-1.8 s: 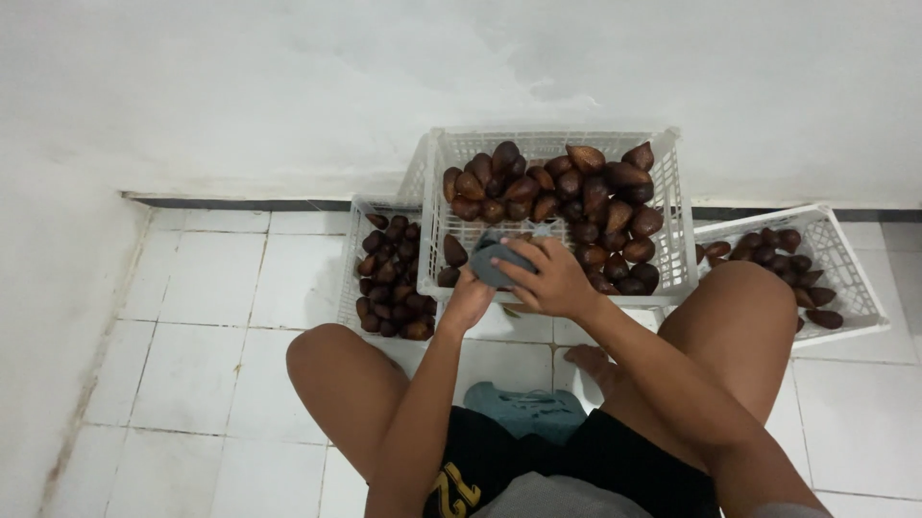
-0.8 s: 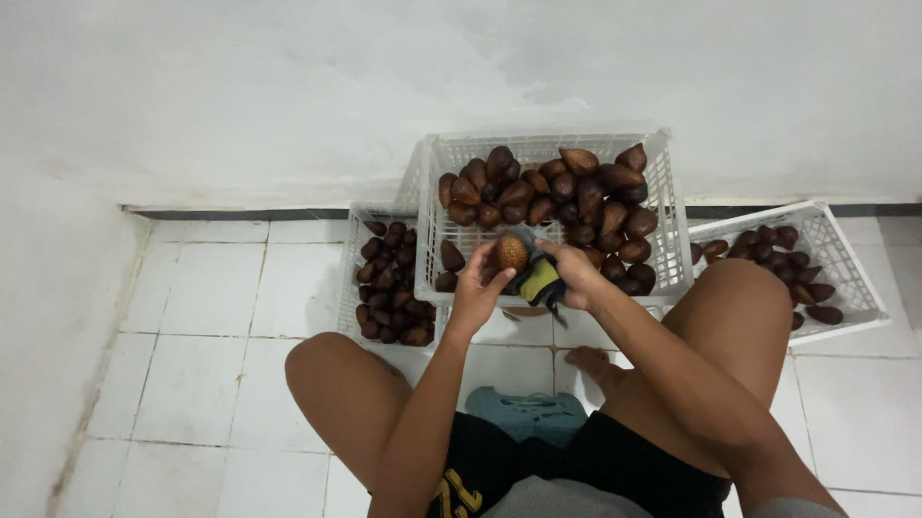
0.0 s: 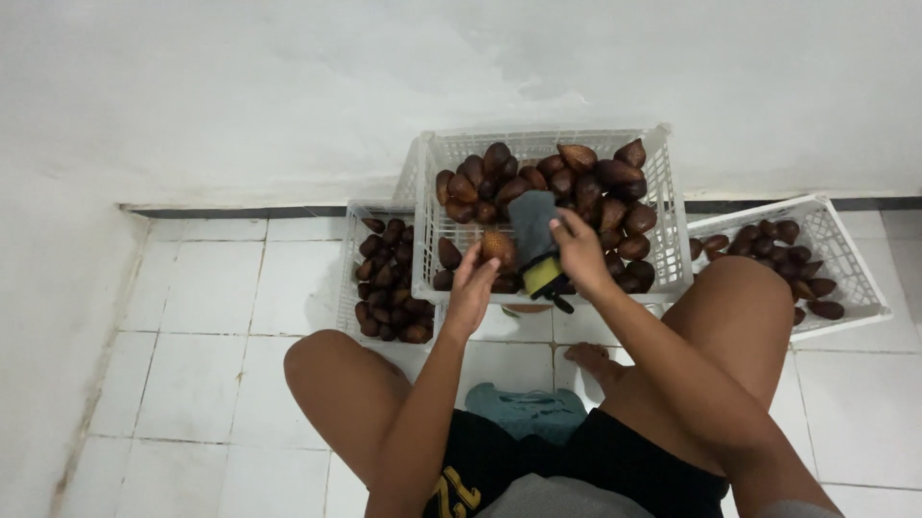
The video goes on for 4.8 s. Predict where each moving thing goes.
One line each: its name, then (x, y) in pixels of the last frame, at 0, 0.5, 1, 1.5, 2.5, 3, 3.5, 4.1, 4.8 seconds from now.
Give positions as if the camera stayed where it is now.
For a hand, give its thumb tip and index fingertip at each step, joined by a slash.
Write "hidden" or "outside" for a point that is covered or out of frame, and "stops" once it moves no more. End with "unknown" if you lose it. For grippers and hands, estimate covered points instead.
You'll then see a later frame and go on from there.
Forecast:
gray and yellow-green cloth: (537, 242) (528, 260) (526, 256) (537, 235) (567, 212) (530, 264) (516, 252) (524, 259) (521, 248)
brown snake fruit: (498, 249) (512, 252) (506, 248) (496, 241) (498, 252) (504, 258) (503, 268) (497, 254) (502, 267)
left hand: (497, 260)/(489, 239) (527, 269)/(502, 234) (516, 258)/(499, 237) (484, 240)/(490, 231) (497, 263)/(483, 237) (513, 270)/(499, 242) (521, 278)/(501, 246) (488, 259)/(491, 248) (514, 276)/(505, 261)
right hand: (548, 222)/(546, 210) (529, 239)/(524, 224) (528, 228)/(523, 219) (551, 225)/(551, 205) (579, 190)/(576, 195) (517, 225)/(520, 227) (517, 263)/(505, 244) (521, 251)/(518, 234) (519, 260)/(518, 234)

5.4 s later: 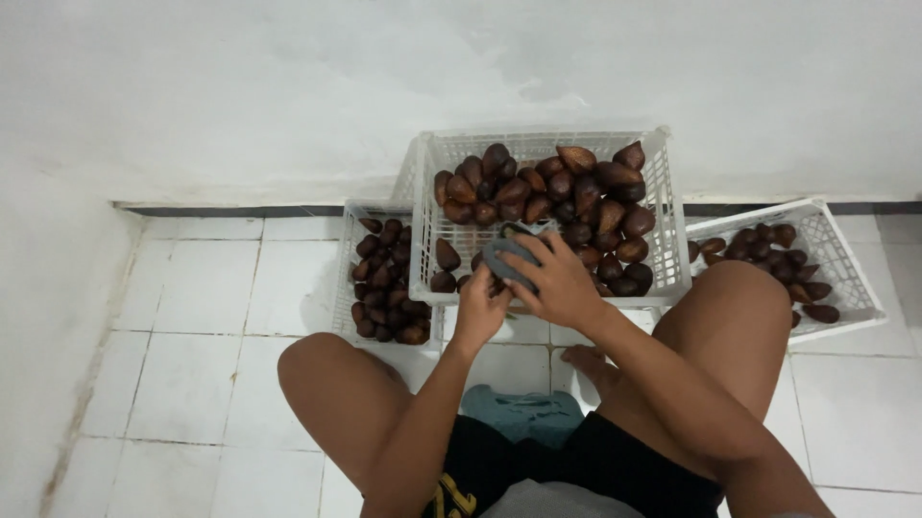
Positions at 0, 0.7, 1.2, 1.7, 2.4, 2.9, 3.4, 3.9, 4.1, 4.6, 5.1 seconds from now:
gray and yellow-green cloth: (510, 259) (519, 258) (534, 276) (540, 264) (539, 257) (545, 261) (560, 275) (475, 390) (444, 369) (399, 301) (421, 295)
brown snake fruit: (493, 276) (495, 262) (514, 277) (512, 262) (509, 263) (520, 257) (533, 271) (453, 400) (418, 367) hidden hidden
left hand: (511, 280)/(510, 264) (501, 269)/(492, 257) (518, 285)/(513, 265) (517, 278)/(504, 258) (516, 276)/(494, 260) (503, 271)/(498, 265) (476, 285)/(474, 285) (352, 284)/(350, 272) (344, 299)/(331, 278) (323, 303)/(307, 277) (327, 292)/(310, 268)
right hand: (504, 277)/(500, 257) (519, 267)/(519, 242) (526, 248)/(518, 239) (526, 230)/(534, 225) (521, 244)/(527, 225) (531, 245)/(536, 228) (541, 256)/(546, 237) (443, 379)/(465, 353) (412, 350)/(429, 345) (379, 303)/(406, 287) (418, 307)/(420, 292)

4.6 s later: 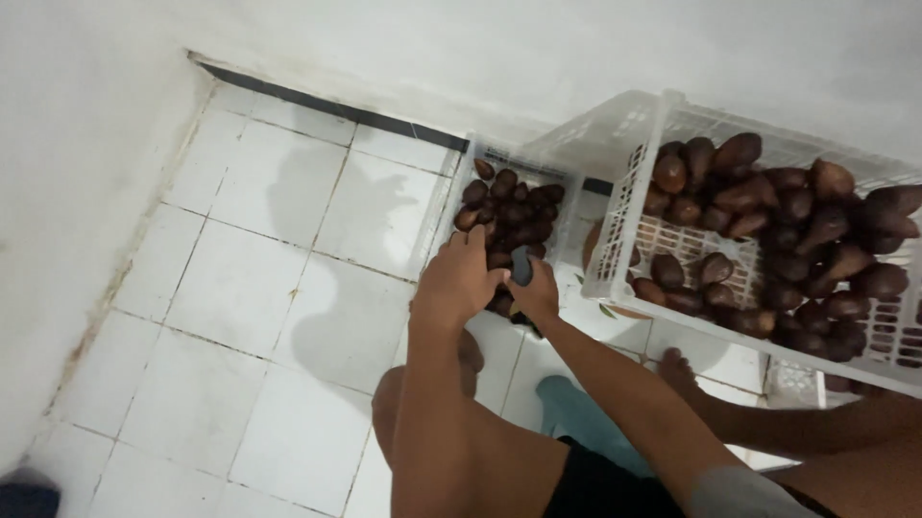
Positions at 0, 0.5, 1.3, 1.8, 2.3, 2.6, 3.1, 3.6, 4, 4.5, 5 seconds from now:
gray and yellow-green cloth: (521, 273) (523, 265) (534, 245) (880, 286) outside outside outside outside outside outside (844, 264)
brown snake fruit: hidden hidden hidden hidden hidden hidden hidden hidden hidden (828, 232) (773, 273)
left hand: (505, 274)/(479, 232) (520, 264)/(490, 224) (581, 247)/(505, 205) (588, 255)/(576, 232) (760, 300)/(769, 285) (795, 262)/(814, 210) (770, 232)/(779, 196) (772, 243)/(811, 203) (769, 266)/(820, 248) (830, 263)/(835, 227) (802, 283)/(791, 264)
right hand: (503, 270)/(529, 258) (518, 278)/(521, 261) (539, 250)/(542, 202) (897, 277)/(887, 247) outside outside outside outside outside outside (826, 293)/(837, 247)

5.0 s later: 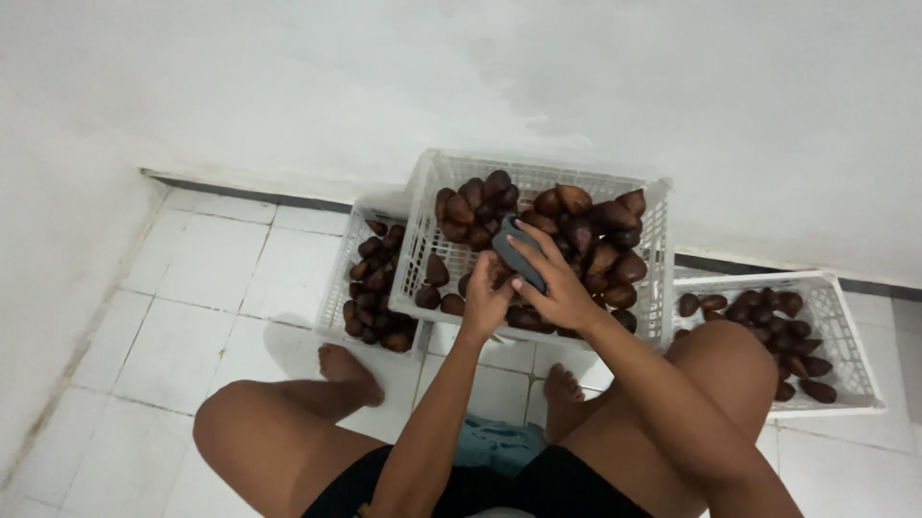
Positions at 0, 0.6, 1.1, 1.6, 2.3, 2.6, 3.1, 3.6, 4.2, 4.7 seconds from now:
gray and yellow-green cloth: (517, 252) (533, 278) (503, 260) (514, 272) (521, 270) (487, 269) (537, 274) (516, 271) (543, 267) (532, 283)
left hand: (522, 274)/(513, 260) (502, 277)/(500, 257) (489, 265)/(493, 260) (504, 275)/(500, 263) (502, 272)/(494, 260) (502, 283)/(505, 266) (504, 279)/(502, 266) (510, 282)/(500, 272) (488, 276)/(485, 263) (523, 283)/(509, 261)
right hand: (516, 277)/(503, 240) (542, 240)/(528, 258) (508, 285)/(504, 250) (516, 264)/(510, 244) (528, 261)/(520, 240) (494, 288)/(483, 261) (543, 242)/(538, 241) (515, 266)/(522, 272) (555, 221)/(541, 240) (524, 251)/(530, 249)

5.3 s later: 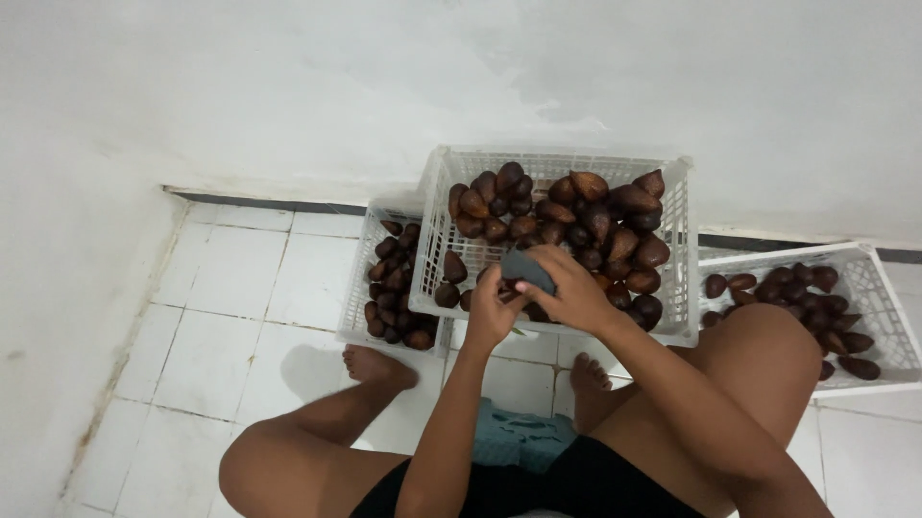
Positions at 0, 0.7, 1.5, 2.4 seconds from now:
gray and yellow-green cloth: (529, 272) (563, 263) (545, 280) (547, 280)
brown snake fruit: (513, 289) (539, 290) (522, 280) (516, 269)
left hand: (530, 280)/(519, 278) (546, 298)/(526, 281) (534, 286)/(518, 276) (525, 272)/(514, 269)
right hand: (516, 284)/(519, 258) (556, 240)/(572, 261) (529, 250)/(531, 251) (541, 243)/(540, 248)

